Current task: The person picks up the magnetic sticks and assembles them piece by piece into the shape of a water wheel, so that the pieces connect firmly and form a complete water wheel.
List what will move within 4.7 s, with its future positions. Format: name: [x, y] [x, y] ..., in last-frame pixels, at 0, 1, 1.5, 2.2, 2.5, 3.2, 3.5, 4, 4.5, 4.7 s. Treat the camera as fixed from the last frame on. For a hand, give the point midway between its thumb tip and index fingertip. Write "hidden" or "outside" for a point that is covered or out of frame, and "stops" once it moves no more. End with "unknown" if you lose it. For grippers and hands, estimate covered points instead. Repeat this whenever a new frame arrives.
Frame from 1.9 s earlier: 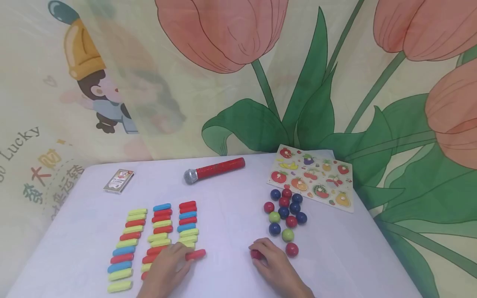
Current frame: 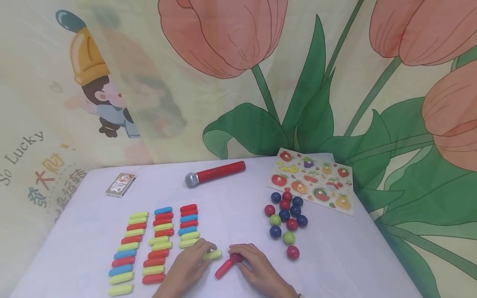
red magnetic ball: [236, 257] [235, 250] stops
red magnetic stick: [224, 268] [237, 268] [241, 263] [246, 256] [245, 249] [242, 242] [241, 239] [239, 234] [235, 233] [234, 234]
yellow magnetic stick: [212, 255] [222, 262] [230, 268] [237, 269] [240, 264] [247, 254] [246, 253] [246, 249] [246, 245] [246, 243]
yellow magnetic stick: [189, 243] [190, 245] [218, 251] [222, 257] [226, 260] [233, 266] [234, 266] [242, 269] [244, 265] [244, 263]
yellow magnetic stick: [190, 236] [190, 236] [190, 236] [192, 236] [200, 242] [222, 257] [223, 256] [228, 266] stops
blue magnetic stick: [187, 230] [187, 230] [187, 230] [187, 230] [187, 230] [187, 230] [188, 231] [203, 243] [217, 254] [217, 254]
left hand: [214, 257] [193, 250] [220, 253] [192, 243] [201, 246] [213, 248] [190, 234] [206, 246] [219, 253] [202, 236]
right hand: [231, 259] [230, 252] [231, 253] [231, 250] [232, 251] [233, 248] [232, 251] [230, 253] [231, 249] [242, 239]

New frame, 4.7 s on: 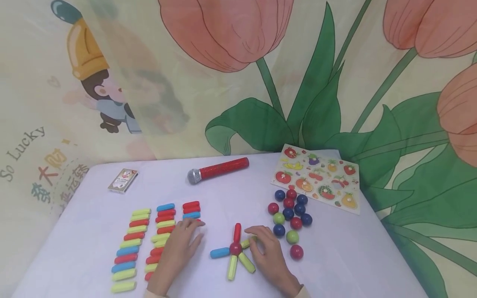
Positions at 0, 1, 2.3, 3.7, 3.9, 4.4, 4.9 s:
red magnetic ball: [236, 248] [234, 248] hidden [227, 245] [226, 244] hidden hidden
red magnetic stick: [237, 233] [235, 232] [224, 230] [219, 229] [215, 230] hidden hidden
yellow magnetic stick: [249, 243] hidden [241, 230] [233, 232] [230, 231] [222, 233] [215, 235]
yellow magnetic stick: [247, 262] hidden [250, 247] [242, 246] [241, 242] [229, 229] [233, 230]
yellow magnetic stick: [233, 267] [234, 267] [244, 264] [232, 262] [233, 260] [239, 246] [243, 249]
blue magnetic stick: [220, 252] [219, 254] hidden hidden hidden [233, 267] [234, 270]
red magnetic stick: [195, 225] [212, 235] hidden hidden hidden [218, 274] [222, 271]
red magnetic ball: [296, 252] [296, 252] [288, 252] [257, 245] [255, 240] [232, 218] [236, 220]
green magnetic ball: [292, 237] [292, 237] [292, 237] [290, 241] [286, 243] [268, 247] [257, 248]
left hand: [204, 234] [212, 238] [246, 250] [230, 251] [229, 249] [238, 248] [244, 250]
right hand: [245, 238] [233, 251] [278, 252] [285, 241] [280, 243] [262, 249] [252, 249]

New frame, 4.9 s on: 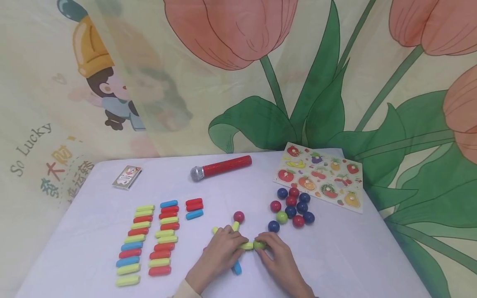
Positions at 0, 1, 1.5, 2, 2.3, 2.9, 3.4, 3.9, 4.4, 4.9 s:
red magnetic stick: hidden hidden hidden hidden hidden [219, 264] [231, 262] [233, 266] [233, 264] [233, 260]
yellow magnetic stick: [217, 232] hidden hidden hidden hidden hidden hidden hidden hidden [218, 262]
yellow magnetic stick: [235, 228] [222, 226] [216, 228] [217, 228] [216, 228] [216, 227] [211, 234] [207, 242] [206, 241] [215, 242]
yellow magnetic stick: [245, 246] [238, 233] [237, 227] [238, 226] [237, 226] [235, 230] [224, 226] stops
blue magnetic stick: [236, 267] [241, 251] [242, 247] [244, 243] [243, 244] [242, 243] [239, 235] stops
red magnetic stick: [224, 267] [231, 262] [237, 263] [238, 262] [237, 262] [236, 258] [241, 248] [243, 250] [243, 246] [242, 246]
red magnetic ball: [238, 217] [219, 215] [210, 219] [211, 220] [211, 220] [211, 219] [195, 237] [197, 240] [197, 240] hidden
green magnetic ball: [259, 245] [249, 223] [242, 219] [242, 218] [242, 218] [242, 218] [222, 215] stops
dark blue magnetic ball: [274, 227] [272, 233] [267, 236] [259, 240] [257, 243] [257, 243] [250, 226] stops
red magnetic ball: [298, 222] [298, 222] [298, 222] [298, 222] [298, 222] [290, 226] [287, 230] [264, 242] [257, 245] [257, 246]
left hand: [246, 247] [229, 246] [247, 246] [247, 244] [246, 244] [231, 246] [230, 245] [246, 252] [244, 248] [227, 245]
right hand: [254, 246] [267, 235] [263, 238] [257, 242] [261, 235] [285, 226] [281, 230] [261, 242] [253, 245] [277, 225]

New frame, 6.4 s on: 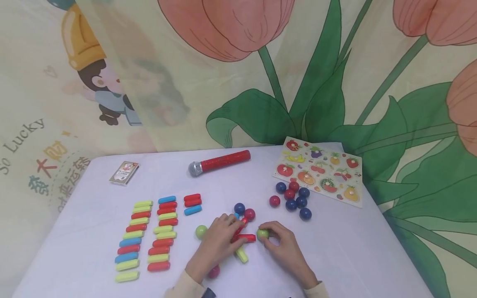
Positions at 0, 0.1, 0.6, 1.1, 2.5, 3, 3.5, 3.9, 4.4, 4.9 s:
red magnetic stick: [246, 238] [246, 238] [245, 238] [244, 240] [247, 236] [247, 235] [248, 233] [246, 228] [242, 220] [243, 220]
yellow magnetic stick: [241, 254] [240, 255] [238, 254] [238, 254] [241, 251] [245, 252] [246, 251] [249, 244] [250, 236] [251, 236]
yellow magnetic stick: hidden hidden [222, 256] [219, 253] [222, 253] [226, 257] [227, 257] [234, 257] [242, 257] [242, 258]
yellow magnetic stick: hidden [209, 233] hidden hidden [222, 234] [223, 240] hidden hidden hidden hidden
blue magnetic stick: [236, 217] [235, 217] [232, 219] [228, 221] [228, 220] [226, 221] [226, 221] [222, 223] [215, 228] [216, 229]
red magnetic ball: [213, 272] [214, 273] [211, 270] [208, 268] [213, 269] [220, 276] [221, 276] [234, 276] [249, 272] [249, 271]
dark blue magnetic ball: [239, 209] [239, 208] [237, 207] [225, 209] [226, 207] [222, 211] [222, 211] [216, 215] [209, 223] [209, 224]
red magnetic ball: [250, 214] [249, 214] [249, 215] [250, 217] [251, 214] [246, 212] [246, 211] [238, 208] [225, 209] [226, 210]
green magnetic ball: [262, 234] [260, 237] [260, 238] [259, 241] [261, 236] [260, 230] [261, 229] [257, 219] [247, 210] [247, 210]
dark blue magnetic ball: [305, 214] [305, 214] [305, 214] [305, 214] [305, 214] [303, 216] [302, 218] [278, 227] [268, 232] [265, 234]
left hand: [246, 235] [248, 237] [239, 223] [232, 224] [234, 233] [233, 240] [235, 243] [236, 241] [248, 235] [251, 238]
right hand: [258, 234] [256, 236] [251, 239] [249, 241] [250, 237] [290, 213] [296, 218] [274, 227] [264, 233] [260, 235]

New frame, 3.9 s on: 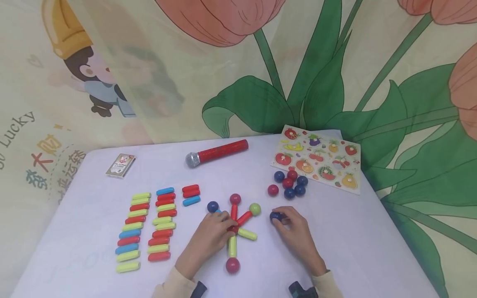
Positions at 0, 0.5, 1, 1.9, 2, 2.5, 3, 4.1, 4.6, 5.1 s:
yellow magnetic stick: [247, 234] [248, 226] [249, 226] [246, 229] [246, 229] [246, 229] [246, 229] [246, 229] [246, 229] [250, 224]
yellow magnetic stick: [233, 247] [240, 246] [241, 247] [238, 245] [238, 245] [238, 245] [238, 245] [238, 245] [238, 245] [248, 242]
yellow magnetic stick: hidden hidden hidden [221, 242] [221, 242] [221, 242] [221, 242] [221, 242] [221, 242] [231, 247]
blue magnetic stick: [220, 214] [213, 219] [215, 220] [217, 225] [217, 225] [217, 225] [217, 225] [217, 225] [217, 225] [221, 234]
red magnetic ball: [233, 265] [247, 261] [247, 260] [245, 262] [245, 262] [245, 262] [245, 262] [245, 262] [245, 262] [261, 254]
green magnetic ball: hidden hidden hidden [209, 256] [209, 256] [209, 256] [209, 256] [209, 256] [209, 256] [224, 265]
dark blue magnetic ball: [213, 207] [206, 216] [206, 216] [203, 220] [203, 220] [203, 220] [203, 220] [203, 220] [203, 220] [205, 236]
red magnetic ball: [236, 199] [223, 200] [224, 201] [223, 201] [223, 201] [223, 201] [225, 200] [220, 207] stops
green magnetic ball: [255, 209] [245, 201] [245, 201] [243, 201] [243, 201] hidden hidden [247, 203] stops
dark blue magnetic ball: [276, 217] [267, 221] [263, 224] hidden hidden hidden hidden [263, 229] [263, 229] hidden
blue magnetic stick: [192, 200] [192, 200] [192, 200] [192, 202] [194, 201] [211, 204] [212, 208] [214, 211] [214, 211] [213, 221]
red magnetic stick: [192, 194] [192, 194] [192, 194] [192, 194] [192, 194] [192, 194] [192, 194] [202, 192] [234, 195] [233, 202]
left hand: [235, 232] [246, 226] [249, 228] [192, 205] [194, 203] [210, 207] [211, 211] [202, 193] [232, 194] [230, 202]
right hand: [272, 217] [262, 223] [259, 225] [240, 220] [236, 217] [216, 202] [218, 200] [244, 197] [241, 202] [242, 201]

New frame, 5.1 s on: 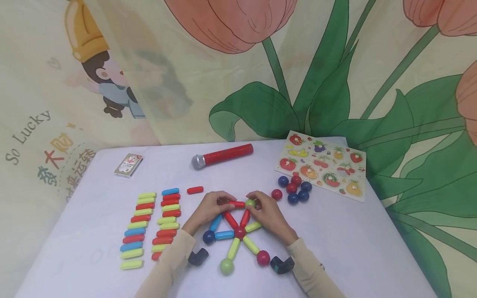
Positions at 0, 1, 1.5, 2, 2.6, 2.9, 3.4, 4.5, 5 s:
red magnetic ball: [240, 233] [240, 233] [240, 233] [251, 240] [247, 241] stops
red magnetic stick: [245, 218] [245, 219] [245, 219] [244, 225] [238, 228] stops
yellow magnetic stick: [251, 245] [251, 246] [251, 246] [265, 241] [262, 240] stops
yellow magnetic stick: [233, 249] [234, 249] [234, 249] [256, 257] stops
blue magnetic stick: [224, 235] [225, 236] [225, 236] [241, 254] [239, 258] stops
red magnetic stick: [231, 220] [231, 221] [231, 221] [235, 238] [230, 242] stops
red magnetic ball: [263, 257] [263, 259] [263, 259] [281, 243] [276, 241] stops
green magnetic ball: [227, 267] [227, 267] [227, 267] [263, 276] stops
dark blue magnetic ball: [209, 237] [209, 238] [209, 238] [229, 270] [231, 277] stops
red magnetic ball: [225, 207] [225, 207] [225, 207] [219, 236] [214, 243] stops
green magnetic ball: [250, 204] [250, 205] [250, 206] [238, 211] [231, 216] hidden hidden [227, 215] [227, 216]
dark blue magnetic ball: hidden hidden [269, 218] [260, 211] [255, 211] stops
blue magnetic stick: [216, 223] [216, 224] [216, 224] [224, 251] [222, 259] stops
red magnetic stick: [237, 204] [236, 208] [236, 208] [229, 222] [222, 229] stops
red magnetic stick: [195, 190] [202, 192] [220, 199] [214, 225] [239, 204] [242, 210] [243, 211] [241, 215] [240, 215]
left hand: [234, 204] [206, 193] [224, 199] [218, 222] [242, 204] [247, 209] [246, 212] [237, 215] [178, 227]
right hand: [245, 204] [245, 204] [257, 211] [256, 212] [250, 210] [252, 211] [252, 211] [250, 211] [260, 212]

